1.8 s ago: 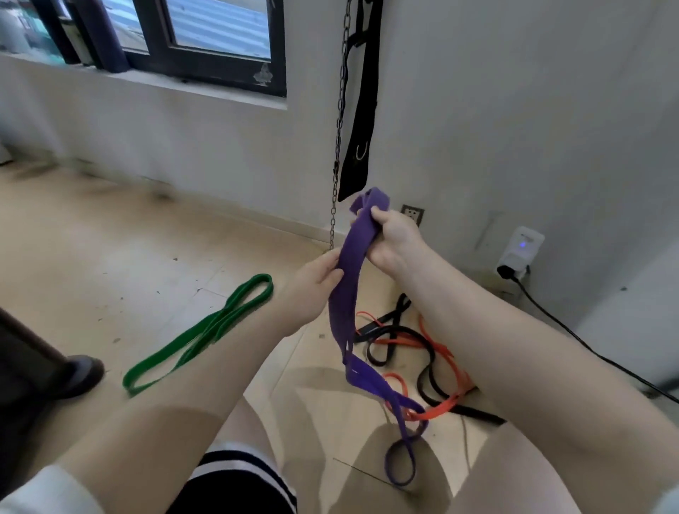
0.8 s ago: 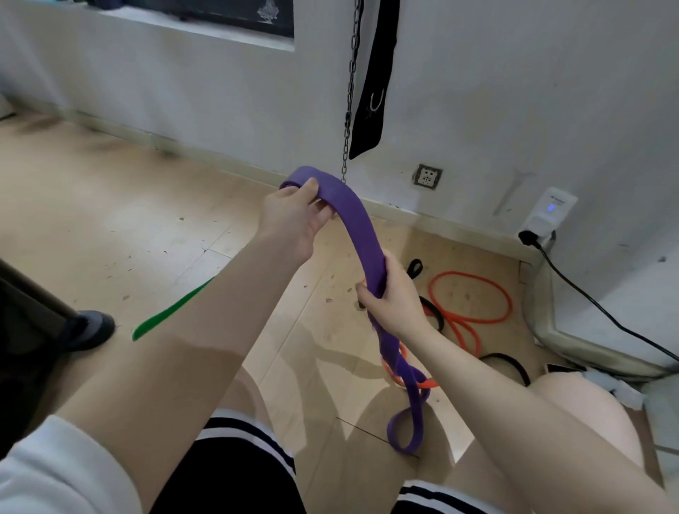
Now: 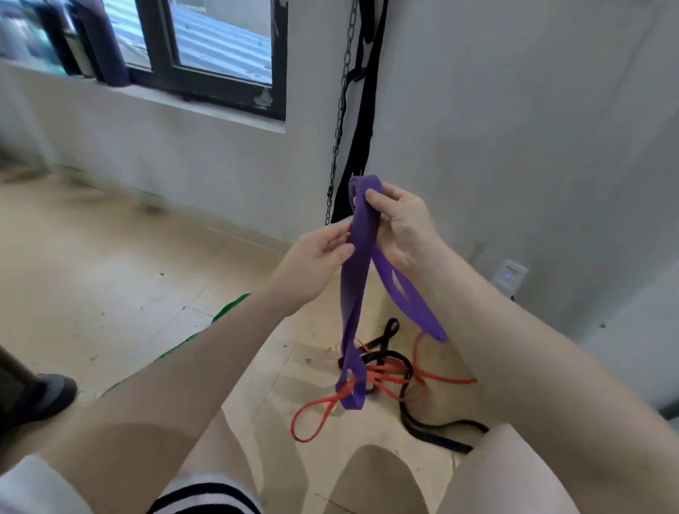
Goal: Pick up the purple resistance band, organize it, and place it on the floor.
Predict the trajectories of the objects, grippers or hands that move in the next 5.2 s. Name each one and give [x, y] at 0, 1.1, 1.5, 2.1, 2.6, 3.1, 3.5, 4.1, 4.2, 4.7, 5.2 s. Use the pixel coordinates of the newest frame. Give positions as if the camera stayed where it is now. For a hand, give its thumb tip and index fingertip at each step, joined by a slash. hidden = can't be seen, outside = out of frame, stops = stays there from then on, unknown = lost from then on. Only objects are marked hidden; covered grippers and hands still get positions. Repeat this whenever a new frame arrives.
purple resistance band: [359, 260] [326, 318] [339, 331] [352, 333] [335, 339] [339, 340] [318, 353] [295, 374] [300, 367] [333, 357] [335, 326]
orange resistance band: [382, 376] [382, 376] [382, 376] [382, 376] [396, 365] [397, 361] [394, 361] [423, 337] [421, 367] [376, 419] [376, 419]
left hand: [350, 247]/[368, 216] [296, 272]/[301, 275] [318, 320]/[336, 326] [350, 329]/[349, 302] [330, 307]/[305, 305] [331, 318]/[336, 300] [306, 334]/[299, 309] [287, 356]/[295, 332] [292, 345]/[303, 324] [345, 372]/[344, 351] [332, 318]/[345, 294]
right hand: [363, 196]/[359, 186] [333, 340]/[327, 343] [348, 296]/[341, 306] [372, 291]/[350, 306] [356, 398]/[368, 372] [353, 361]/[364, 347] [348, 369]/[349, 370] [451, 310]/[450, 305] [440, 325]/[435, 324] [339, 369]/[327, 331] [343, 367]/[337, 339]

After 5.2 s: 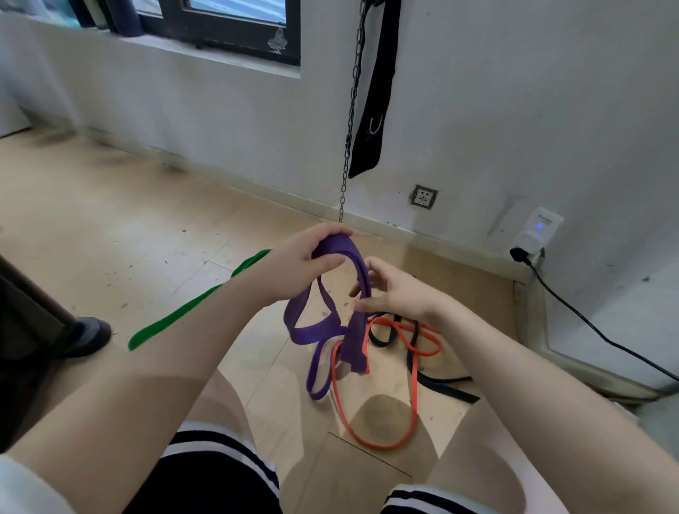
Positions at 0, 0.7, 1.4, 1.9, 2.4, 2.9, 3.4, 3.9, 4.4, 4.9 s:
purple resistance band: [345, 265] [354, 261] [338, 196] [269, 173] [308, 167] [312, 199] [297, 219] [267, 236] [225, 244] [253, 308]
left hand: [341, 255]/[355, 230] [356, 219]/[349, 191] [291, 223]/[295, 203] [284, 184]/[273, 143] [280, 175]/[296, 154] [291, 226]/[304, 207] [287, 239]/[299, 225] [257, 234]/[253, 219] [233, 262]/[223, 244] [252, 316]/[249, 300]
right hand: [353, 308]/[348, 281] [345, 204]/[343, 189] [364, 220]/[361, 198] [291, 114]/[296, 95] [311, 179]/[306, 156] [318, 200]/[321, 197] [290, 197]/[290, 175] [253, 188]/[263, 174] [221, 178]/[231, 171] [278, 261]/[281, 262]

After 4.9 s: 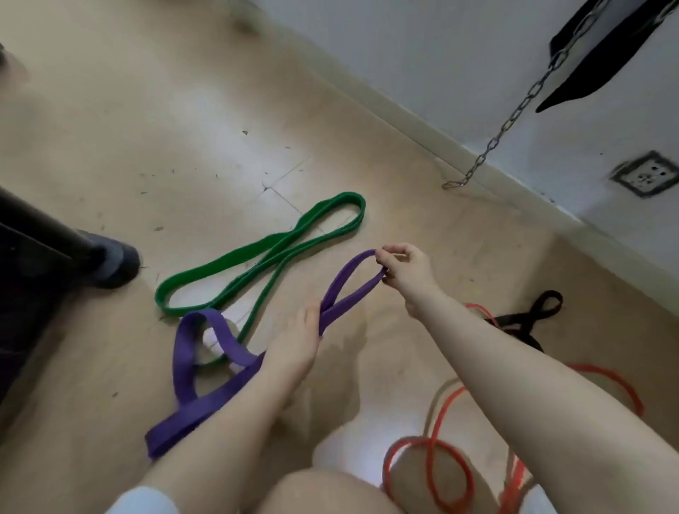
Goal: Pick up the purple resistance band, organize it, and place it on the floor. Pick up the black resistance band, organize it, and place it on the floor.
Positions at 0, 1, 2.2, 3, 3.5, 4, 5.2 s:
purple resistance band: [324, 315] [315, 284] [278, 321] [287, 331] [289, 324] [300, 323] [366, 362]
black resistance band: [525, 323] [525, 323] [525, 323] [525, 323] [525, 323] [525, 323] [598, 392]
left hand: [319, 325]/[319, 295] [299, 302]/[292, 289] [168, 383]/[186, 383] [190, 393]/[189, 385] [240, 378]/[238, 379] [262, 381]/[259, 355] [616, 374]/[611, 356]
right hand: [378, 250]/[381, 250] [344, 277]/[339, 269] [326, 361]/[331, 364] [327, 328]/[318, 311] [331, 322]/[325, 318] [318, 321]/[314, 313] [659, 361]/outside

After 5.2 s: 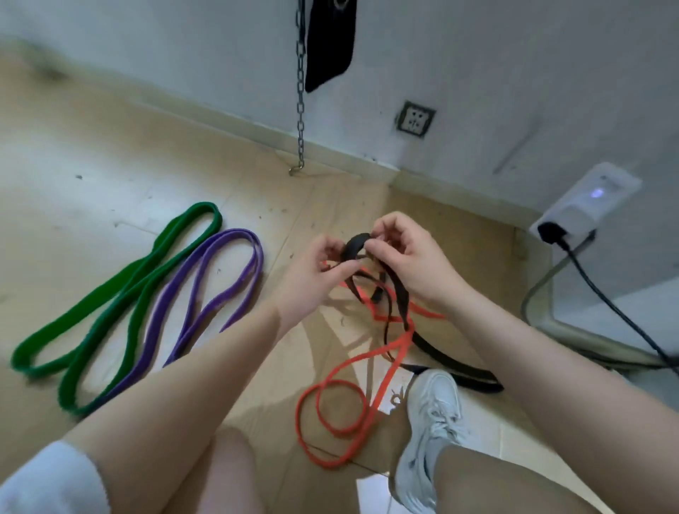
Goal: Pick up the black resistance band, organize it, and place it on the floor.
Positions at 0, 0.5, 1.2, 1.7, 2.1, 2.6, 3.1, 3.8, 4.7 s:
black resistance band: [395, 286] [267, 371] [509, 376] outside outside [338, 448] hidden [295, 452] [349, 478]

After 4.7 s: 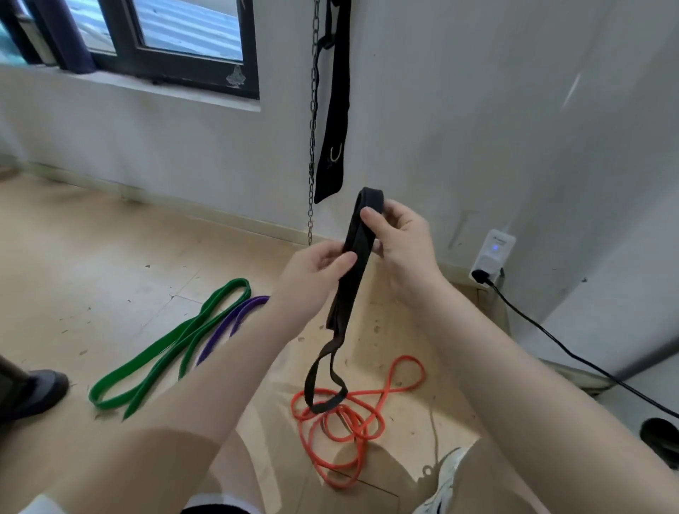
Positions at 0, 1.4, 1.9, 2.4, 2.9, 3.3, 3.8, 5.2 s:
black resistance band: [346, 291] [359, 316] [381, 300] [362, 327] [363, 340] [357, 303] [370, 280] [381, 259]
left hand: [352, 252]/[364, 246] [357, 271]/[355, 265] [346, 286]/[338, 315] [373, 291]/[363, 261] [357, 307]/[355, 285] [358, 323]/[349, 295] [325, 292]/[337, 266] [346, 284]/[354, 274]
right hand: [364, 212]/[357, 202] [371, 310]/[367, 297] [377, 262]/[383, 254] [384, 257]/[385, 248] [367, 261]/[371, 257] [397, 249]/[403, 246] [415, 301]/[415, 277] [400, 265]/[402, 250]

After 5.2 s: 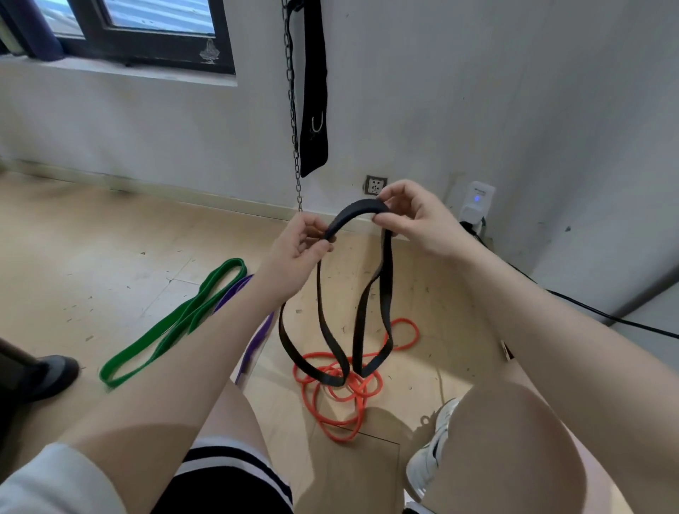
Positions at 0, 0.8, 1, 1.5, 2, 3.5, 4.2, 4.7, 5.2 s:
black resistance band: [355, 212] [339, 288] [326, 288] [284, 298] [259, 331] [271, 348] [270, 338] [277, 333] [286, 339]
left hand: [325, 240]/[330, 229] [352, 253]/[344, 230] [335, 249]/[334, 232] [296, 260]/[292, 243] [259, 313]/[255, 300] [280, 316]/[277, 311] [272, 311]/[272, 306] [278, 305]/[277, 300] [289, 312]/[286, 309]
right hand: [374, 217]/[375, 202] [351, 211]/[366, 199] [349, 217]/[353, 201] [305, 228]/[299, 216] [280, 290]/[275, 280] [306, 294]/[305, 278] [297, 309]/[289, 316] [310, 307]/[314, 307] [305, 290]/[318, 289]

